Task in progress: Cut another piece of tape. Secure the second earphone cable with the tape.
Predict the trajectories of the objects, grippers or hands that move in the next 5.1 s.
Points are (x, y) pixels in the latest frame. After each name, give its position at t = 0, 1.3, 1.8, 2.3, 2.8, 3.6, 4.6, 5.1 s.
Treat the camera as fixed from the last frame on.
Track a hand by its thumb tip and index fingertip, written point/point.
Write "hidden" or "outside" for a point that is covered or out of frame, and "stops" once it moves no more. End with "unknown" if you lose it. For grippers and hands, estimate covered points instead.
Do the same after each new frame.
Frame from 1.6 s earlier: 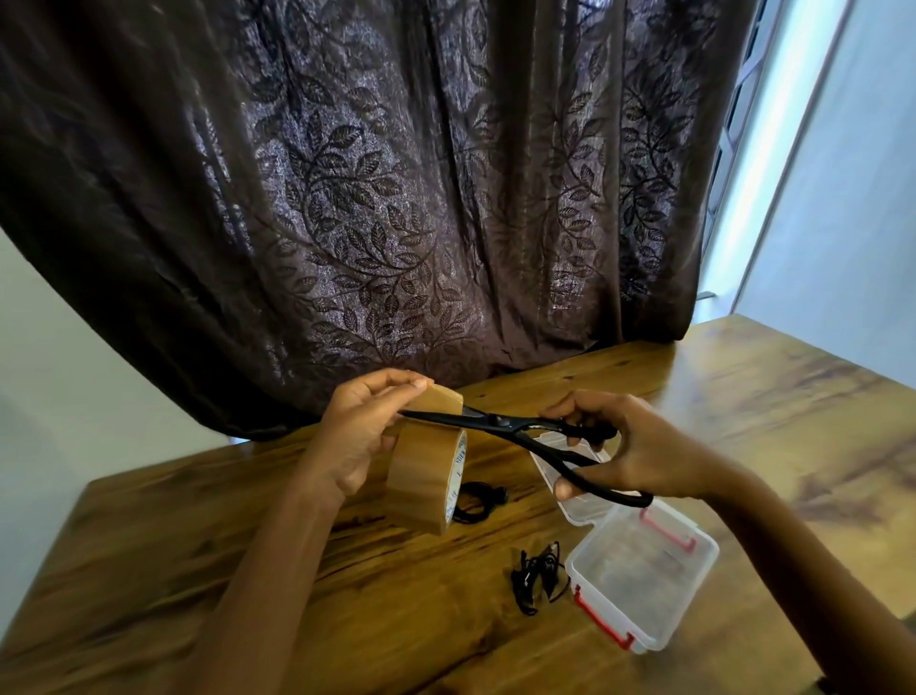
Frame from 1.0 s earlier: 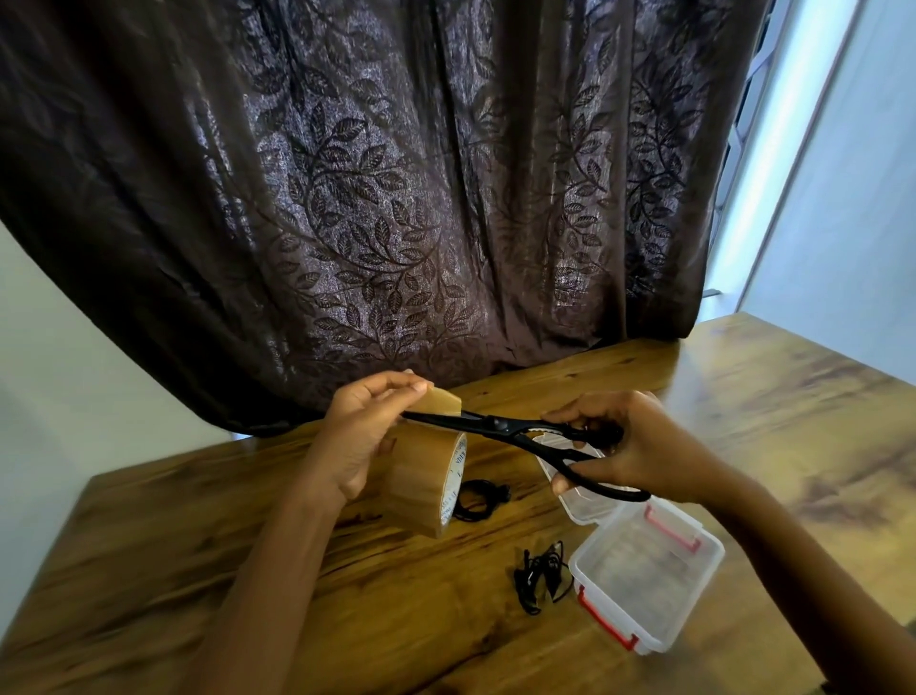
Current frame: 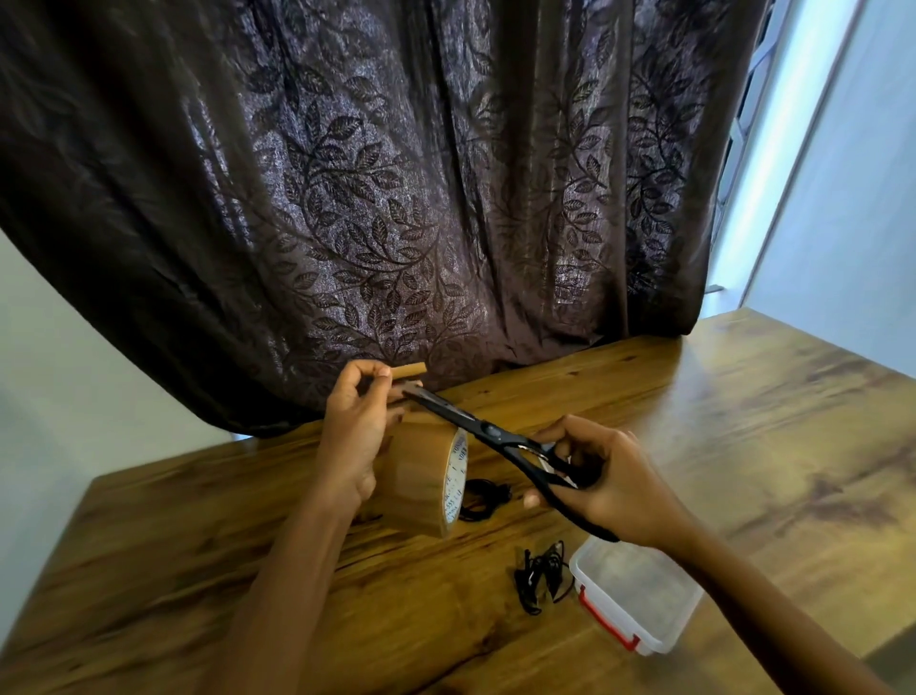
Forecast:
black scissors: (507, 444) (643, 452) stops
roll of brown tape: (425, 479) (437, 494) (447, 498) (451, 455) (486, 437) stops
small strip of brown tape: (408, 370) (423, 395) (425, 404) (408, 402) (423, 427) (449, 454) (518, 462) (501, 451)
left hand: (386, 366)/(394, 370) (402, 386)/(412, 390) (403, 394)/(419, 403) (387, 400)/(399, 407) (402, 421)/(416, 421) (435, 445)/(449, 449) (463, 482)/(454, 464) (459, 482)/(456, 454)
right hand: (522, 501)/(531, 453) (658, 473)/(670, 474) (525, 437)/(531, 446) (467, 480)/(455, 459) (500, 450)/(497, 450) (457, 461)/(452, 458) (531, 468)/(520, 471) (514, 455)/(496, 465)

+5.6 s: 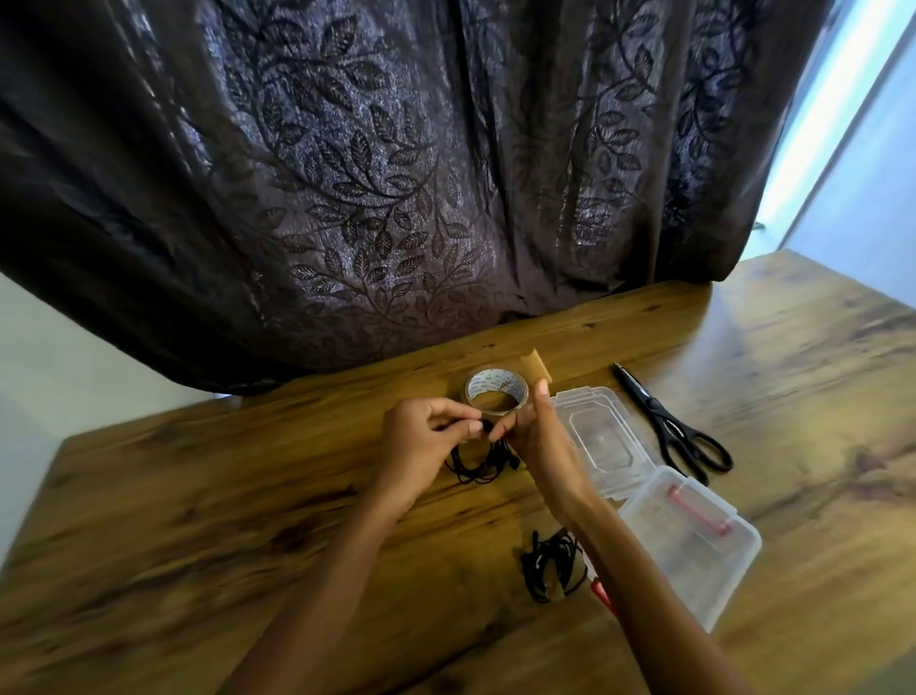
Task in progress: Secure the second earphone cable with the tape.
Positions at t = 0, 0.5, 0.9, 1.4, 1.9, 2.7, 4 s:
small strip of brown tape: (537, 368) (551, 349) (548, 368) (533, 370) (538, 378) (533, 392) (530, 396)
coiled black earphone cable: (481, 456) (491, 441) (513, 432) (509, 439) (526, 444) (536, 442) (528, 450)
left hand: (482, 422)/(485, 412) (479, 412)/(482, 403) (517, 396)/(518, 384) (520, 391)/(524, 381) (520, 395)/(526, 381) (533, 414)/(513, 399) (511, 409)/(492, 379)
right hand: (541, 378)/(483, 439) (563, 369)/(509, 408) (564, 389)/(572, 378) (523, 413)/(533, 381) (534, 401)/(552, 386) (527, 419)/(563, 405) (534, 433)/(559, 371)

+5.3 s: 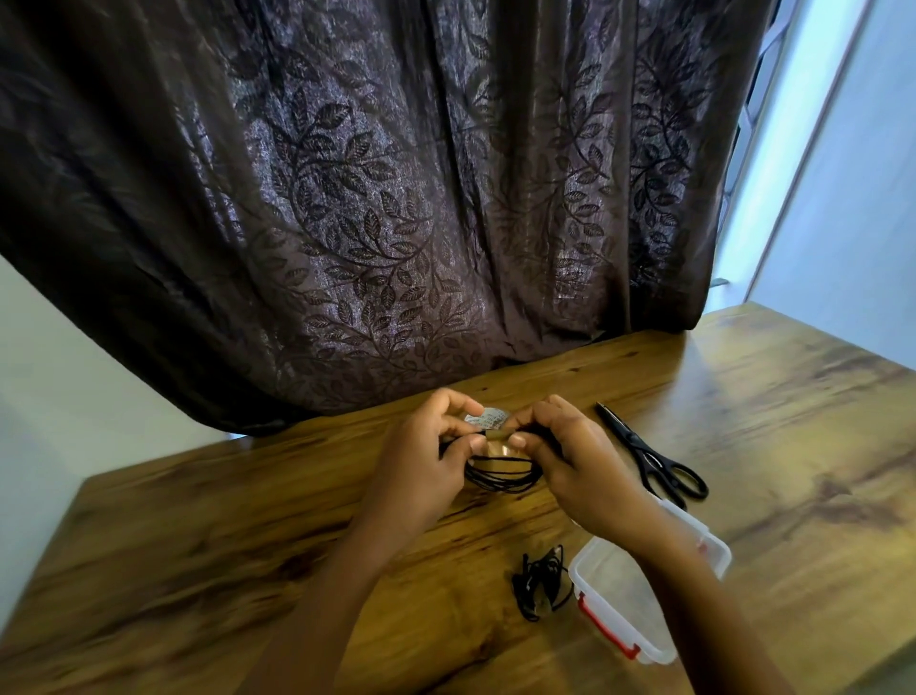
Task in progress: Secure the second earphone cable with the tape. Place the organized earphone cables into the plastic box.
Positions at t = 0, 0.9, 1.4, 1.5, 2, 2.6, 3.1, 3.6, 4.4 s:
small strip of brown tape: (497, 437) (501, 430) (498, 440) (488, 445) (461, 518) (453, 528) hidden hidden (454, 534)
coiled black earphone cable: (501, 461) (514, 459) (508, 472) (500, 478) (468, 539) (460, 548) stops
bundled black earphone cable: (541, 582) (541, 582) (541, 582) (541, 582) (541, 582) (541, 582) (535, 589) (547, 551) (656, 607)
clear plastic box with red latches: (647, 579) (647, 579) (647, 579) (647, 579) (647, 579) (647, 579) (647, 579) (647, 579) (634, 598)
left hand: (488, 429)/(490, 408) (498, 433)/(492, 403) (496, 442)/(508, 421) (485, 446)/(495, 431) (447, 519)/(447, 511) (445, 530)/(442, 527) (453, 543)/(455, 540) (483, 550)/(486, 548) (562, 586)/(557, 571)
right hand: (508, 433)/(496, 431) (502, 435)/(507, 419) (506, 441)/(499, 443) (497, 446)/(490, 443) (481, 520)/(487, 518) (482, 513)/(487, 514) (526, 563)/(549, 550) (550, 528)/(548, 515) (651, 574)/(652, 562)

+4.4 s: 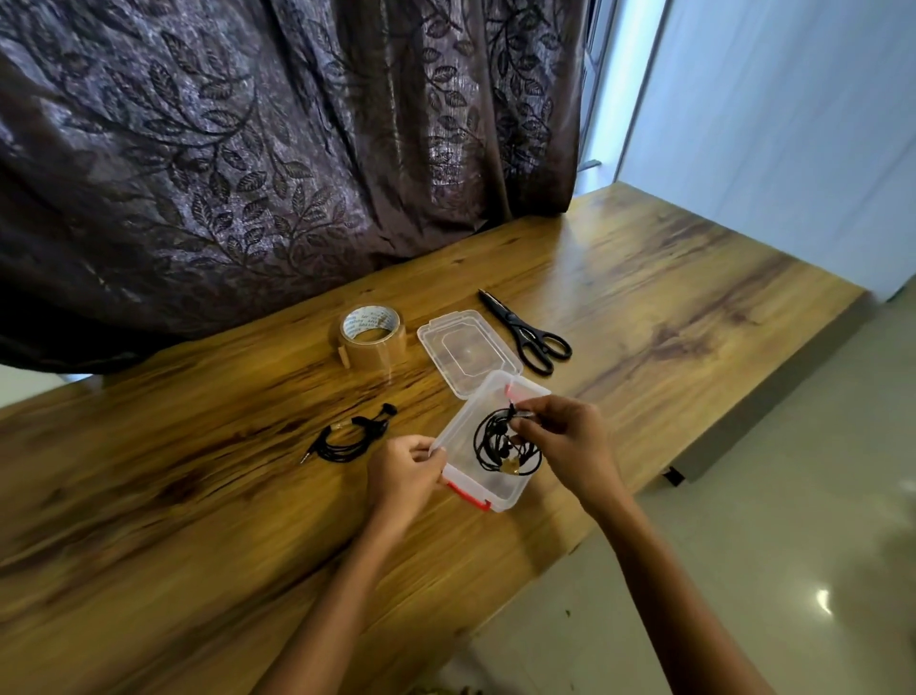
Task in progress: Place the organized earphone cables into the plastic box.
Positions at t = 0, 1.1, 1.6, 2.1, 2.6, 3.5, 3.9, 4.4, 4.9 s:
small strip of brown tape: (341, 426) (341, 426) (341, 426) (338, 428) (371, 374) (466, 440) stops
coiled black earphone cable: (349, 437) (349, 437) (349, 437) (342, 442) (375, 393) (470, 456) stops
bundled black earphone cable: (505, 441) (450, 491) stops
clear plastic box with red latches: (495, 441) (468, 468) (464, 473) (458, 470) (458, 470) (462, 471) stops
left hand: (442, 449)/(438, 438) (402, 465)/(400, 456) (390, 454)/(398, 457) (367, 460)/(375, 457) (383, 451)/(390, 453) (405, 455)/(407, 451) stops
right hand: (512, 421)/(512, 411) (452, 453)/(447, 446) (402, 407)/(408, 411) (359, 428)/(372, 407) (401, 381)/(407, 376) (491, 437)/(498, 428) (495, 434)/(496, 438) (494, 368)/(499, 366) (488, 384)/(489, 382)

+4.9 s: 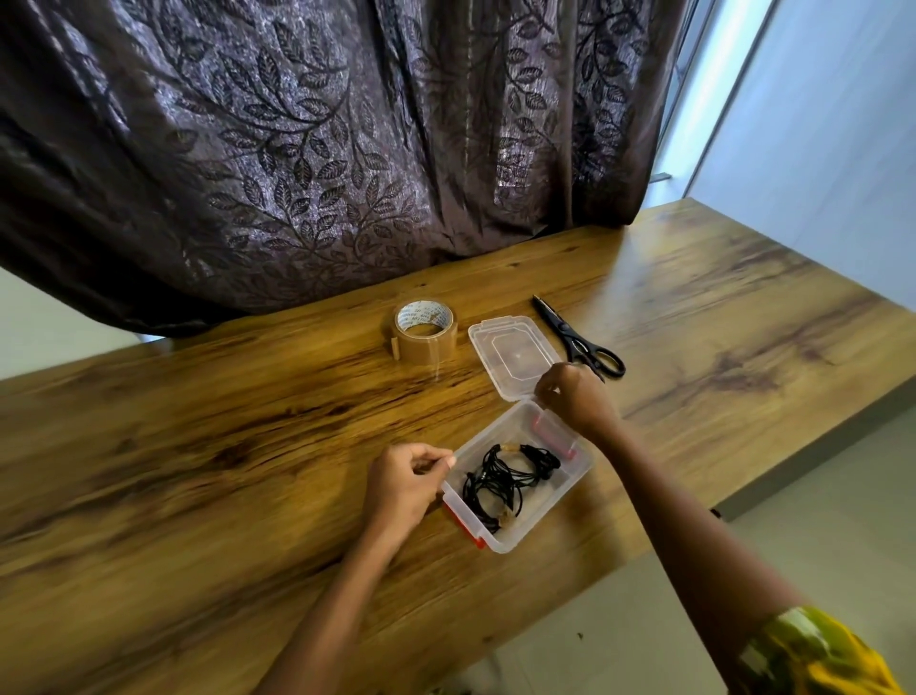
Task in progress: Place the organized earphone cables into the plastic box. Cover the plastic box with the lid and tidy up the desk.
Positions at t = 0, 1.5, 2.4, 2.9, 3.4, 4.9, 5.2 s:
clear plastic lid: (517, 357) (510, 474) (513, 478) (511, 479) (508, 474) stops
left hand: (450, 454)/(453, 451) (456, 471)/(445, 467) (461, 471)/(450, 474) (460, 473)/(452, 479) (454, 468)/(448, 481) (462, 461)/(451, 472) (461, 462)/(452, 469)
right hand: (536, 392)/(538, 391) (561, 409)/(551, 415) (480, 544)/(479, 501) (462, 541)/(477, 501) (470, 521)/(476, 501) (572, 438)/(558, 418) (573, 435)/(557, 416)

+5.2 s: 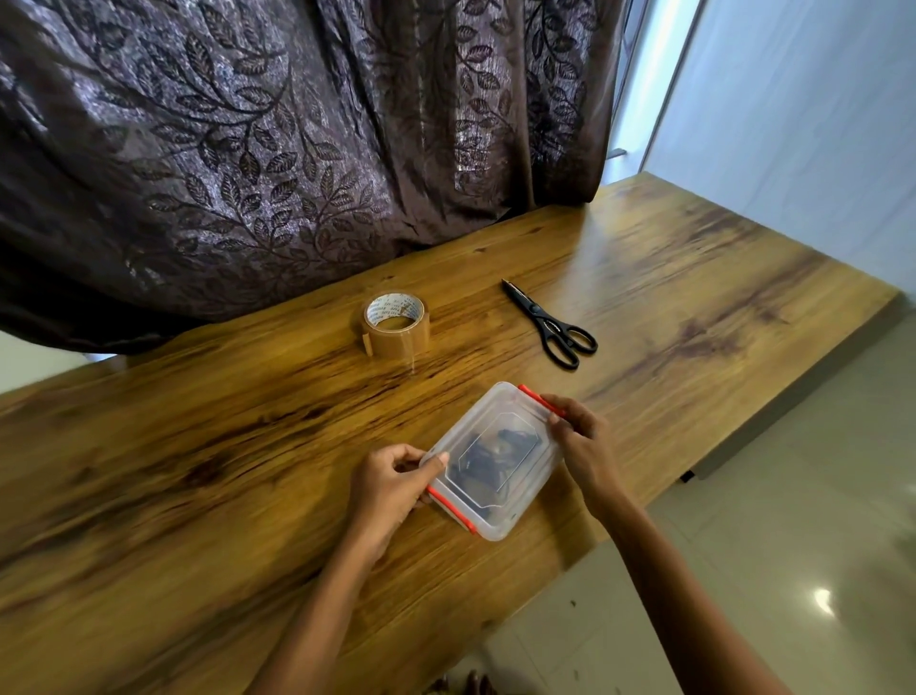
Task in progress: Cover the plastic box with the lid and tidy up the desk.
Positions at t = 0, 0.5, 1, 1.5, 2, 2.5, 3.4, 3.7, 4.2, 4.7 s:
black scissors: (550, 325) (550, 325) (550, 325) (550, 325) (550, 325) (550, 325) (550, 325) (553, 314) (548, 318) (593, 289)
roll of brown tape: (396, 325) (396, 325) (396, 325) (396, 325) (396, 325) (396, 325) (396, 325) (398, 322) (386, 331) (461, 310)
clear plastic box with red latches: (494, 464) (501, 429) (572, 334) (690, 229) (729, 196) stops
clear plastic lid: (494, 459) (501, 423) (573, 328) (691, 220) (732, 185) stops
left hand: (445, 453)/(437, 461) (440, 397)/(439, 399) (523, 292)/(518, 297) (621, 228)/(629, 236) (631, 219)/(642, 220) (632, 227)/(640, 229) (554, 267)/(556, 271) (459, 302)/(422, 299) (429, 325)/(404, 331) (501, 312)/(477, 311)
right hand: (552, 415)/(536, 398) (561, 395)/(554, 380) (631, 306)/(626, 303) (737, 229)/(747, 232) (748, 204)/(764, 204) (750, 197)/(761, 203) (591, 272)/(597, 273) (538, 342)/(547, 314) (540, 353)/(545, 322) (581, 323)/(584, 296)

